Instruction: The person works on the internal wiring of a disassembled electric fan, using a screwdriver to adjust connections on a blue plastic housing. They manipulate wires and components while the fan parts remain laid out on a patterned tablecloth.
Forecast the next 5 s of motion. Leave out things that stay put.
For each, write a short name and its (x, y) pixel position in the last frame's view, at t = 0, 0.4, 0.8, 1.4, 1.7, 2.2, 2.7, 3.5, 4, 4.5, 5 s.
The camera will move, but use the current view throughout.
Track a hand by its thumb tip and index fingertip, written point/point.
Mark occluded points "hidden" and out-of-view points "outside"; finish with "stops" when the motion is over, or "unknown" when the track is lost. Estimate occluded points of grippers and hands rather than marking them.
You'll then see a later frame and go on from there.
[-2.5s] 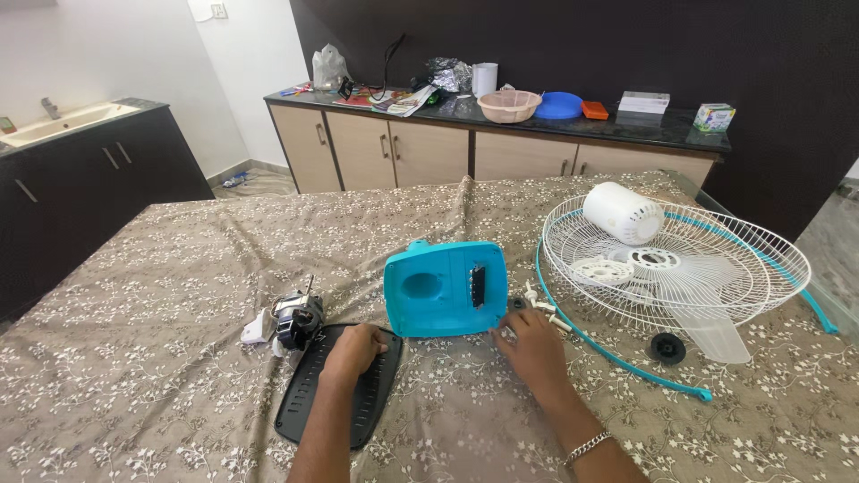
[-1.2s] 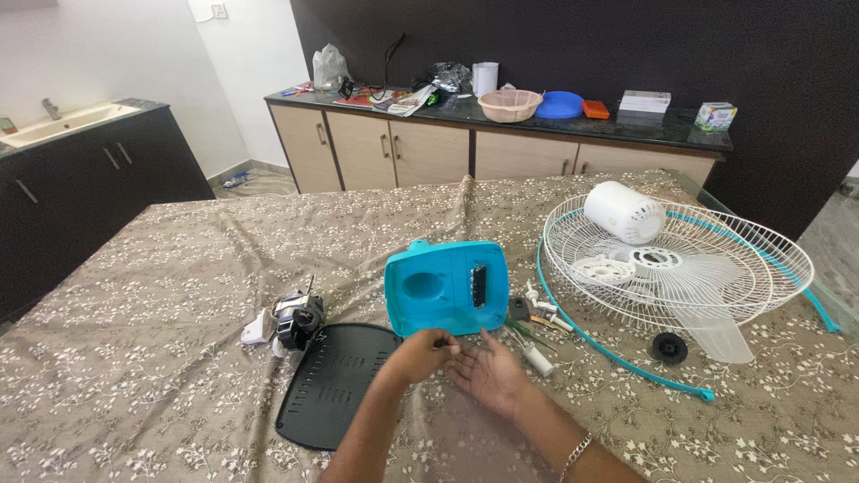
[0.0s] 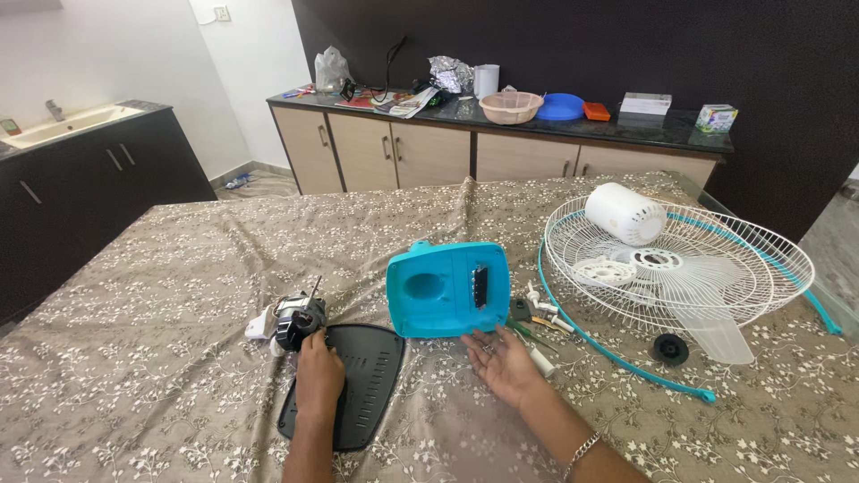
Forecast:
left hand: (331, 349)/(321, 330) (379, 335)/(372, 323) (407, 335)/(399, 333) (442, 328)/(458, 330) (440, 334)/(472, 326) (428, 325)/(442, 338) (388, 333)/(384, 339) (461, 354)/(458, 331) (460, 359)/(459, 346) (437, 357)/(430, 346) (383, 353)/(371, 331)
right hand: (500, 326)/(479, 331) (487, 341)/(474, 332) (500, 327)/(476, 337) (485, 332)/(471, 325) (460, 354)/(448, 335) (492, 321)/(478, 329) (472, 340)/(469, 338) (478, 327)/(455, 343) (469, 339)/(449, 358) (456, 352)/(452, 348) (490, 318)/(492, 317)

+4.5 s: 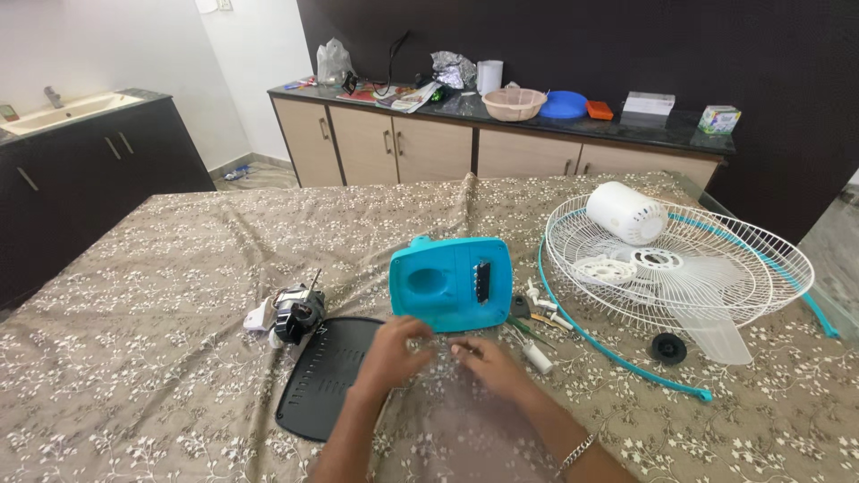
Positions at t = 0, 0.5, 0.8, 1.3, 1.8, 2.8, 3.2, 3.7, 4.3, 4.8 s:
white cylindrical capacitor with wires: (537, 357) (537, 357) (537, 357) (536, 373) (538, 367) (538, 367) (538, 367) (538, 367) (545, 376) (538, 365)
left hand: (436, 353)/(429, 342) (381, 348)/(370, 326) (386, 308)/(364, 288) (401, 310)/(391, 290) (394, 322)/(389, 301) (405, 331)/(391, 300) (406, 330)/(391, 300) (410, 331)/(389, 296) (461, 334)/(449, 310) (503, 310)/(476, 283)
right hand: (454, 349)/(450, 344) (490, 315)/(492, 314) (523, 305)/(531, 316) (515, 350)/(523, 339) (527, 332)/(529, 322) (524, 315)/(539, 311) (516, 312)/(528, 301) (538, 311)/(542, 302) (517, 369)/(534, 352) (524, 340)/(528, 344)

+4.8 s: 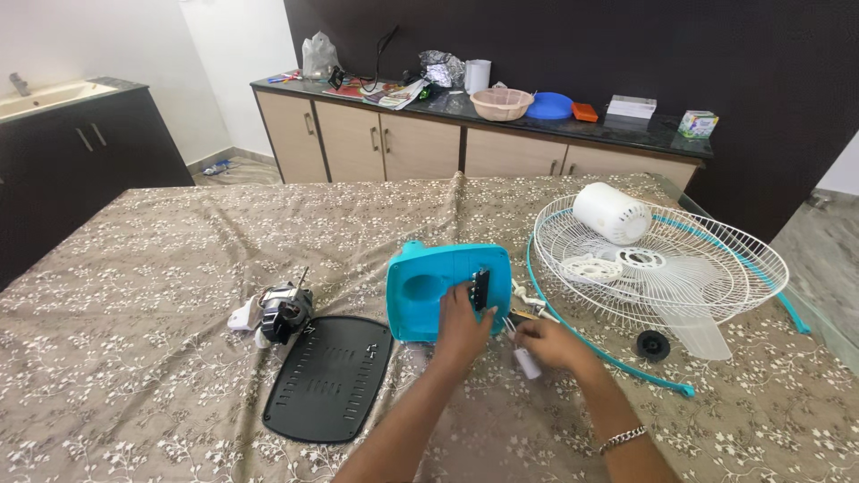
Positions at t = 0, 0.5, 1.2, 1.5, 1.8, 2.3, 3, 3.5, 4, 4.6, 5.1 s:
black switch block with white buttons: (479, 288) (470, 280) (473, 285) (470, 285) (469, 295) (422, 310) (426, 320) (421, 317) (420, 322) (433, 321) (443, 324)
white cylindrical capacitor with wires: (528, 362) (504, 352) (493, 330) (488, 325) (492, 316) (484, 332) (472, 355) (477, 357) stops
left hand: (494, 308)/(468, 281) (481, 291)/(459, 281) (484, 296)/(464, 284) (484, 294)/(460, 288) (485, 301)/(464, 295) (426, 319)/(413, 300) (421, 324)/(420, 301) (428, 318)/(429, 304) (412, 311)/(422, 310) (419, 320)/(427, 299) (443, 329)/(440, 303)
right hand: (514, 338)/(517, 341) (503, 322)/(500, 334) (495, 305)/(488, 309) (496, 297)/(489, 286) (502, 287)/(488, 293) (459, 331)/(451, 320) (461, 330)/(452, 327) (461, 334)/(457, 322) (463, 331)/(459, 330) stops

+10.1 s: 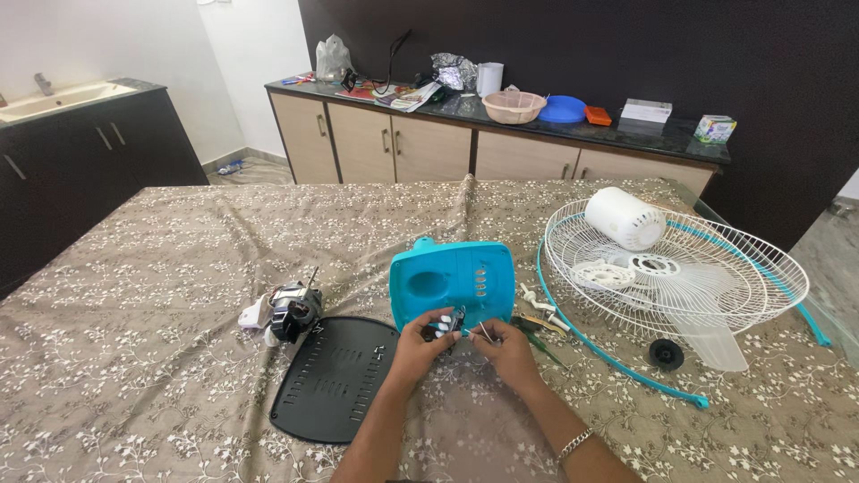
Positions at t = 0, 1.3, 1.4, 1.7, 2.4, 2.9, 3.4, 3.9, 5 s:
black switch block with white buttons: (451, 323) (464, 333) (465, 334) (465, 332) (458, 325) (463, 325) (460, 325) (463, 331) (467, 335)
right hand: (473, 337)/(475, 336) (463, 346)/(482, 341) (463, 345)/(478, 340) (470, 342)/(475, 339) (473, 334)/(473, 334) (476, 336)/(479, 331) (478, 333)/(477, 333) (477, 344)/(480, 334) (483, 344)/(491, 329)

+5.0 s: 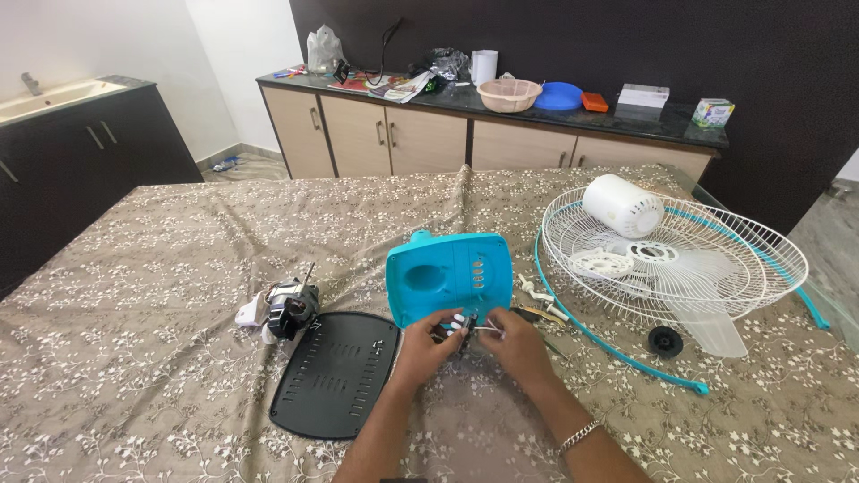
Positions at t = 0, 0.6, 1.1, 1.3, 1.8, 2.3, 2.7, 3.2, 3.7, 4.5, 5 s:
black switch block with white buttons: (464, 327) (448, 320) (449, 321) (451, 321) stops
left hand: (463, 333)/(460, 312) (447, 318)/(441, 302) (447, 318)/(442, 302) (449, 317)/(446, 303) (446, 316)/(449, 307) (448, 316)/(447, 306) (449, 316)/(445, 303) (453, 320)/(449, 304) stops
right hand: (481, 336)/(489, 321) (478, 341)/(460, 318) (468, 338)/(469, 329) (468, 337)/(470, 328) (469, 339)/(471, 331) (467, 339)/(469, 330) (466, 340)/(467, 325) (464, 347)/(461, 330) (464, 353)/(467, 338) (466, 340)/(468, 333) (469, 336)/(470, 326)

